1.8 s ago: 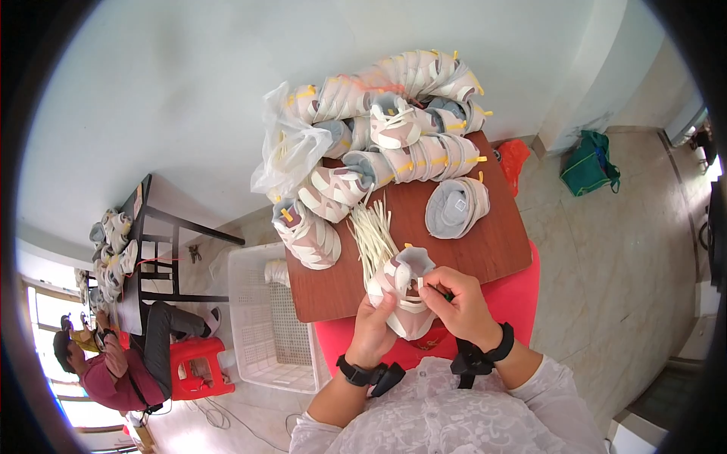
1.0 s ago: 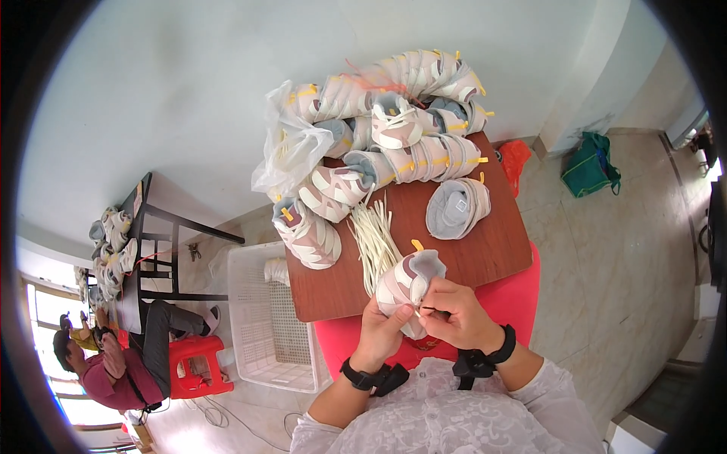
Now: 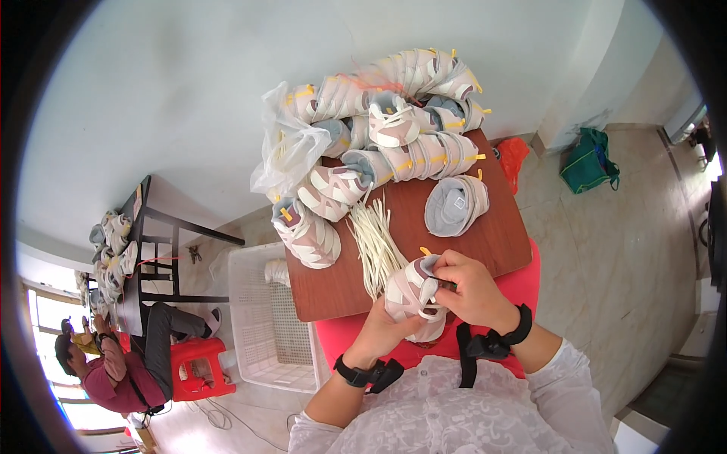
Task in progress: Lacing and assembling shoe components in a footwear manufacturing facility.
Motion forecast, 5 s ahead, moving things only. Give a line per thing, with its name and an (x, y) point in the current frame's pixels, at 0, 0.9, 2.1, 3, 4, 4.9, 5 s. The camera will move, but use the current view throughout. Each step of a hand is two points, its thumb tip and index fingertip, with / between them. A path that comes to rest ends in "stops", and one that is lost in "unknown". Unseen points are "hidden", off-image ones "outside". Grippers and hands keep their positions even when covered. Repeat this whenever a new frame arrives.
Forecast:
white and pink laced shoe upper: (413, 295) (411, 296) (412, 293) (402, 285) (406, 289) (398, 292) (398, 292)
green-handled lacing awl: (437, 287) (440, 281) hidden hidden (436, 293) (418, 298) (418, 298)
left hand: (425, 318)/(420, 283) (422, 318)/(417, 287) (412, 302)/(400, 282) (398, 292)/(400, 275) (408, 301)/(406, 282) (398, 295)/(396, 283) (398, 296)/(396, 282)
right hand: (438, 292)/(433, 281) (429, 302)/(423, 291) (439, 292)/(436, 287) (420, 296)/(420, 291) (422, 295)/(428, 294) (429, 307)/(429, 297) (429, 307)/(430, 297)

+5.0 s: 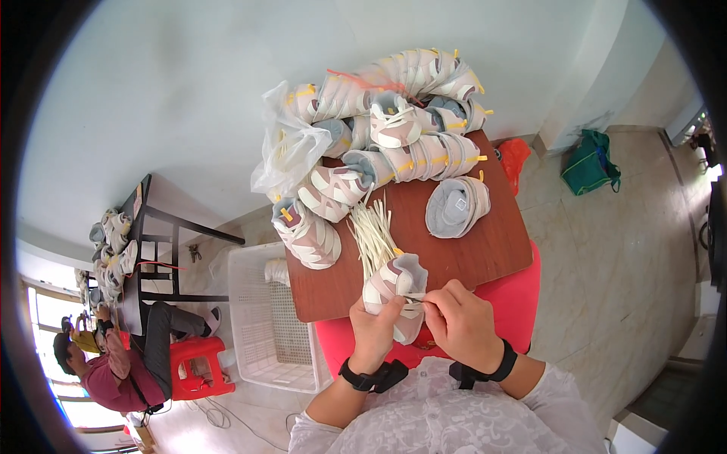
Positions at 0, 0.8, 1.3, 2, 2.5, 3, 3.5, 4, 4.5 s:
white and pink laced shoe upper: (398, 294) (393, 282) (405, 274) (410, 305) (410, 304) (401, 287) (412, 290) (412, 290) (402, 284)
green-handled lacing awl: (418, 300) hidden hidden (436, 294) (443, 287) (458, 299) (465, 301) (465, 292) (456, 303)
left hand: (398, 297)/(396, 283) (402, 297)/(400, 283) (409, 295)/(412, 284) (400, 296)/(410, 280) (407, 299)/(413, 279) (388, 310)/(390, 280) (403, 319)/(402, 286) (416, 318)/(413, 292) (407, 310)/(404, 280)
right hand: (429, 309)/(430, 300) (424, 308)/(425, 304) (420, 296)/(426, 293) (424, 300)/(425, 287) (434, 291)/(439, 285) (432, 293)/(429, 273) (438, 295)/(435, 274) (440, 283)/(440, 270) (429, 308)/(427, 291)

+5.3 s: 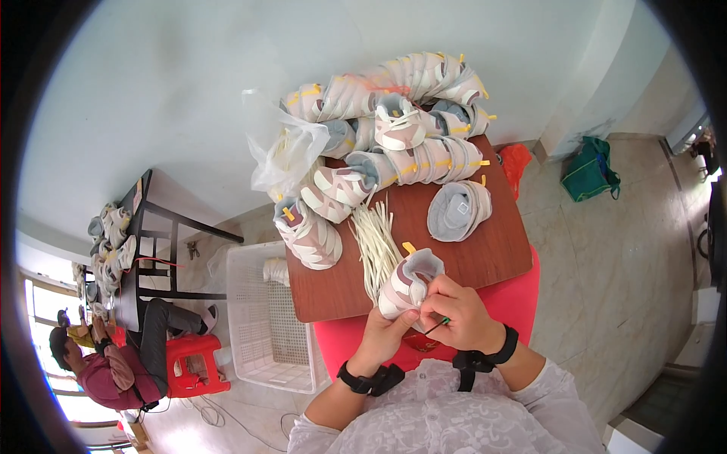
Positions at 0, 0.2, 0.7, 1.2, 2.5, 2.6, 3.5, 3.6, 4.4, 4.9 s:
green-handled lacing awl: (441, 323) (450, 318) (458, 305) (450, 317) hidden hidden (437, 300) (437, 301) (433, 303) (428, 307)
left hand: (413, 312)/(417, 292) (413, 311)/(414, 291) (416, 315)/(411, 299) (411, 315)/(405, 289) (414, 324)/(416, 302) (415, 322)/(416, 301) (407, 321)/(401, 286) (407, 321)/(402, 289) (407, 315)/(401, 279) (411, 317)/(400, 279)
right hand: (426, 320)/(431, 316) (430, 310)/(436, 304) (436, 295)/(440, 284) (434, 305)/(430, 295) (444, 315)/(445, 309) (442, 318)/(443, 311) (441, 300)/(433, 288) (441, 301)/(434, 293) (434, 300)/(432, 288) (429, 309)/(425, 301)

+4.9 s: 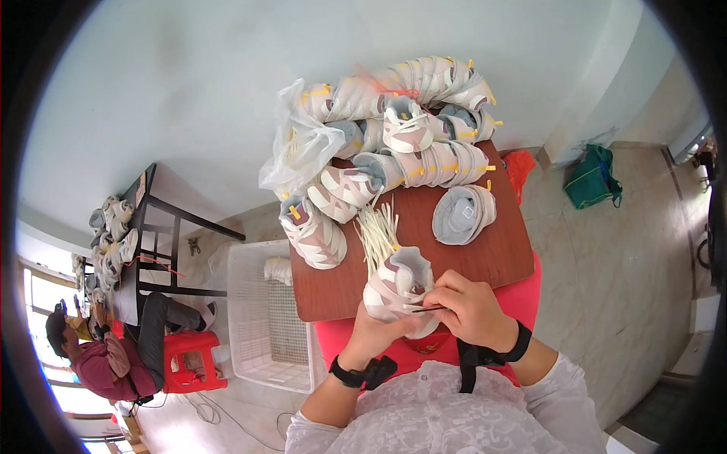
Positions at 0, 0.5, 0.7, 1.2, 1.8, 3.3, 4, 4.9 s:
white and pink laced shoe upper: (400, 291) (402, 291) (402, 289) (419, 302) (418, 300) (419, 292) (410, 287) (417, 290)
green-handled lacing awl: (433, 309) (432, 315) (454, 303) (468, 296) (473, 301) (474, 294) hidden (435, 329)
left hand: (415, 319)/(405, 280) (424, 321)/(419, 289) (421, 321)/(412, 283) (414, 341)/(416, 313) (410, 331)/(407, 301) (433, 330)/(425, 306) (413, 314)/(406, 288) (422, 321)/(419, 300)
right hand: (434, 311)/(430, 302) (431, 320)/(434, 311) (432, 310)/(441, 295) (455, 300)/(447, 280) (447, 311)/(449, 279) (447, 294)/(459, 278) (439, 308)/(437, 298) (436, 327)/(438, 322)

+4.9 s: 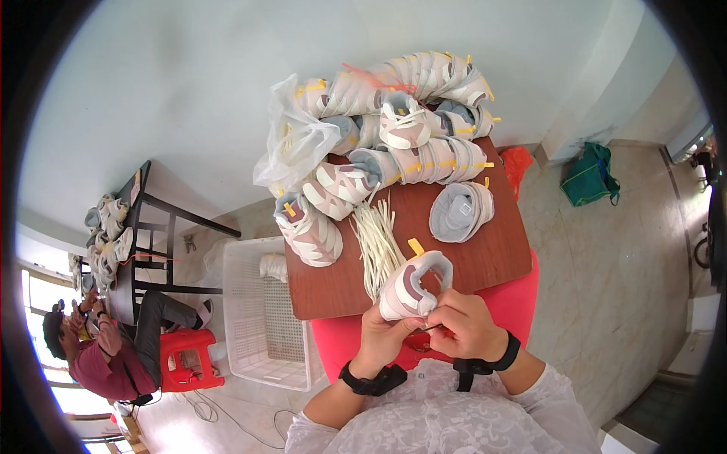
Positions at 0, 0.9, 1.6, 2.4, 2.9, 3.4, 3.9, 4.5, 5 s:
white and pink laced shoe upper: (413, 288) (408, 289) (409, 294) (405, 292) (418, 293) (408, 288) (421, 287) (414, 306) (411, 308)
green-handled lacing awl: (432, 328) (433, 309) hidden hidden hidden hidden hidden hidden (433, 345)
left hand: (419, 320)/(416, 299) (414, 323)/(407, 289) (430, 322)/(417, 290) (424, 315)/(413, 290) (407, 324)/(406, 299) (387, 316)/(391, 289) (404, 334)/(402, 302) (369, 315)/(394, 325) (417, 340)/(420, 309)
right hand: (433, 326)/(435, 322) (446, 304)/(441, 298) (440, 317)/(438, 310) (440, 318)/(436, 308) (460, 300)/(448, 285) (455, 297)/(474, 276) (438, 326)/(431, 312) (447, 327)/(441, 316) (440, 326)/(437, 316)

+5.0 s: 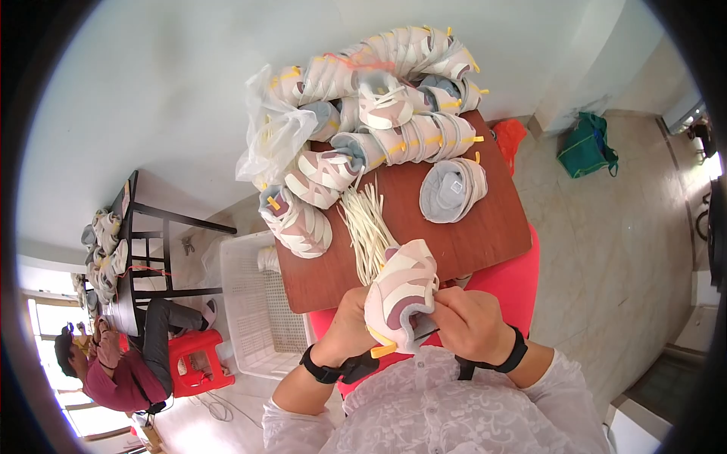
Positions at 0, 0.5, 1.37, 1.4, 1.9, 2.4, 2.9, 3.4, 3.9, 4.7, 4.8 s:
white and pink laced shoe upper: (402, 297) (404, 306) (391, 330) (391, 330) (442, 252) (411, 256) (412, 252) (418, 248) (411, 265) (418, 271) (422, 282)
green-handled lacing awl: (428, 335) (435, 338) (436, 364) (436, 364) (448, 334) (458, 305) (466, 278) (469, 276) (469, 280) (464, 261) (465, 259)
left hand: (412, 330)/(412, 298) (420, 348)/(423, 296) (398, 375)/(404, 318) (397, 375)/(405, 318) (386, 279)/(387, 265) (392, 262)/(402, 257) (398, 264)/(407, 260) (401, 262)/(410, 254) (391, 260)/(398, 247) (401, 277)/(384, 226) (397, 282)/(386, 227)
right hand: (435, 314)/(430, 304) (438, 320)/(435, 312) (425, 346)/(429, 333) (425, 347)/(429, 334) (444, 293)/(446, 278) (436, 292)/(450, 263) (439, 277)/(447, 265) (441, 273)/(450, 267) (441, 285)/(448, 276) (452, 263)/(443, 264) (454, 261)/(439, 262)

